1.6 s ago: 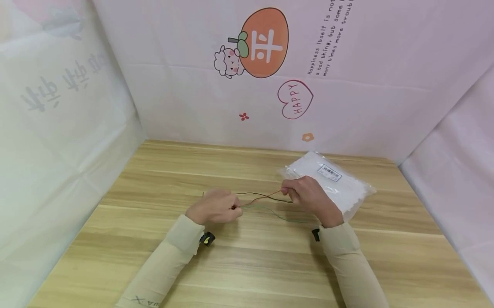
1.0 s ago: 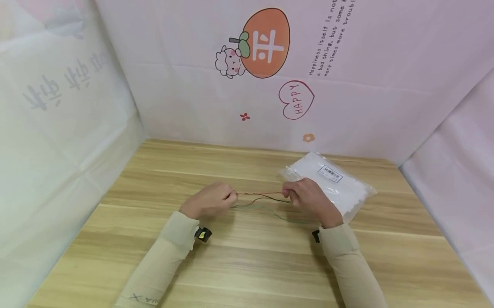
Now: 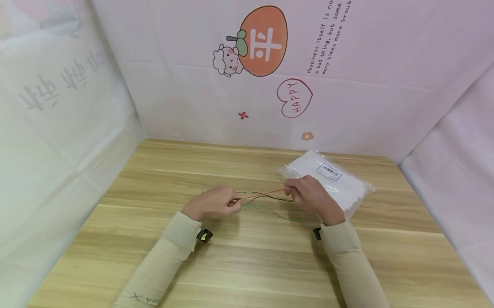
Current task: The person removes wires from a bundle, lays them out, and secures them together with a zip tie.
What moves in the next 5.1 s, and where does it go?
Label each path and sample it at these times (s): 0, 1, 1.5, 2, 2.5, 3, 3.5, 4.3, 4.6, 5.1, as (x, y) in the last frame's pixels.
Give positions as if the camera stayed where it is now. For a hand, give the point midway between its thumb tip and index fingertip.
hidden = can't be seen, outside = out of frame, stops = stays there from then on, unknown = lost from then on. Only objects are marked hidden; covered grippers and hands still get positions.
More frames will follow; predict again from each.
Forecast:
orange wire: (262, 194) (262, 195) (260, 193) (262, 192) (262, 190) (260, 187) (256, 185) (250, 192) stops
small bundle of colored wires: (233, 202) (234, 205) hidden hidden hidden hidden hidden hidden hidden (213, 191)
left hand: (238, 206) (238, 208) (235, 202) (237, 202) (232, 199) (221, 193) (211, 190) (205, 184) (208, 187) (223, 197)
right hand: (293, 191) (295, 189) (294, 190) (297, 189) (301, 187) (308, 186) (311, 185) (301, 191) (298, 195) (293, 194)

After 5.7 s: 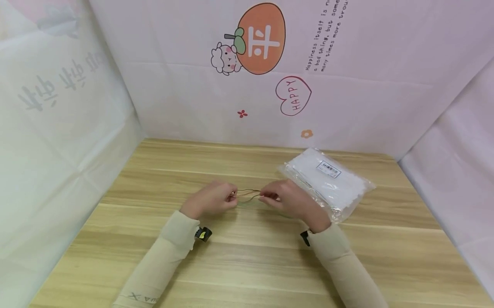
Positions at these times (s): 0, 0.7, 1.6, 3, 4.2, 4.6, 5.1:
brown wire: hidden hidden (253, 197) (255, 186) (248, 178) (254, 181) (254, 179)
small bundle of colored wires: (232, 196) (242, 205) hidden hidden hidden hidden hidden
left hand: (237, 201) (252, 207) (252, 203) (226, 187) (208, 173) (222, 182) (218, 181)
right hand: (265, 199) (253, 205) (265, 200) (293, 184) (299, 183) (301, 183) (305, 182)

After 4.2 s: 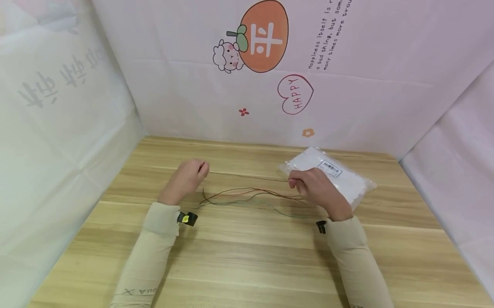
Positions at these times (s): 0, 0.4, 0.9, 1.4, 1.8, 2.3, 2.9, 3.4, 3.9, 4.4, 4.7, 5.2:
left hand: (209, 171) (223, 180) (219, 180) (221, 173) (210, 169) (216, 171) (208, 173) (205, 171) (221, 174) (224, 174) (222, 168) (222, 176)
right hand: (300, 182) (302, 182) (306, 181) (307, 181) (299, 184) (294, 188) (289, 188) (291, 186) (308, 182) (310, 180) (307, 182) (302, 185)

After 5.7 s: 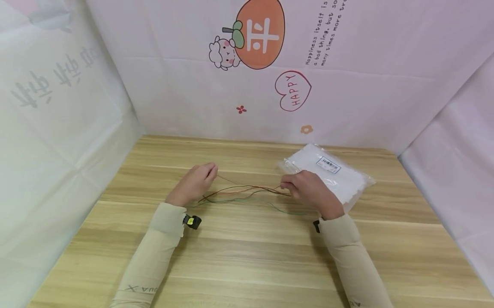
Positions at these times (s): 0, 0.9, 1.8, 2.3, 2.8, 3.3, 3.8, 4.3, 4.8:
brown wire: (250, 187) (257, 173) (256, 188) (250, 193) (257, 190) (259, 176) (249, 178) (249, 189) (250, 192)
left hand: (219, 174) (215, 175) (204, 169) (217, 169) (229, 194) (219, 187) (207, 183) (206, 187) (205, 187)
right hand: (288, 186) (315, 175) (310, 176) (299, 183) (303, 179) (317, 175) (308, 180) (300, 187) (297, 190)

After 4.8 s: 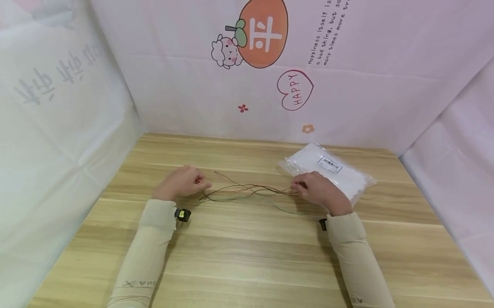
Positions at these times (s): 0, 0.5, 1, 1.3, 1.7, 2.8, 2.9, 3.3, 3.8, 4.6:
brown wire: (254, 191) (239, 182) stops
small bundle of colored wires: (198, 181) (211, 181) (228, 188) (236, 192) (244, 199) hidden hidden hidden hidden hidden
left hand: (207, 186) (220, 187) (239, 195) (246, 198) (257, 200) (257, 200) (259, 200) (258, 198) stops
right hand: (298, 189) (291, 185) (269, 194) (260, 198) (252, 199) (263, 200) (265, 200) (264, 199) (267, 198) (268, 196)

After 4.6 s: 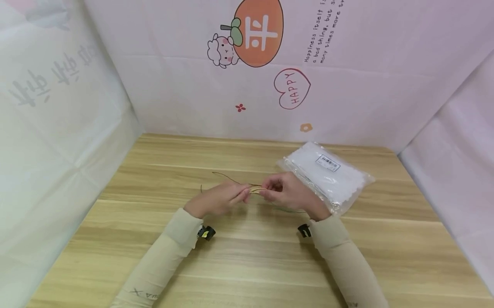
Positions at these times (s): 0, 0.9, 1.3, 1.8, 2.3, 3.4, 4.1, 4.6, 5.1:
yellow wire: (255, 190) (258, 188) (256, 186) (251, 187) (247, 187) (257, 184) (253, 179) (254, 177) (254, 182)
left hand: (253, 197) (246, 195) (238, 190) (232, 186) (231, 186) (224, 193) (211, 183) (207, 178) (207, 183)
right hand: (266, 195) (276, 190) (280, 189) (278, 192) (273, 194) (299, 182) (307, 181) (310, 181) (306, 184)

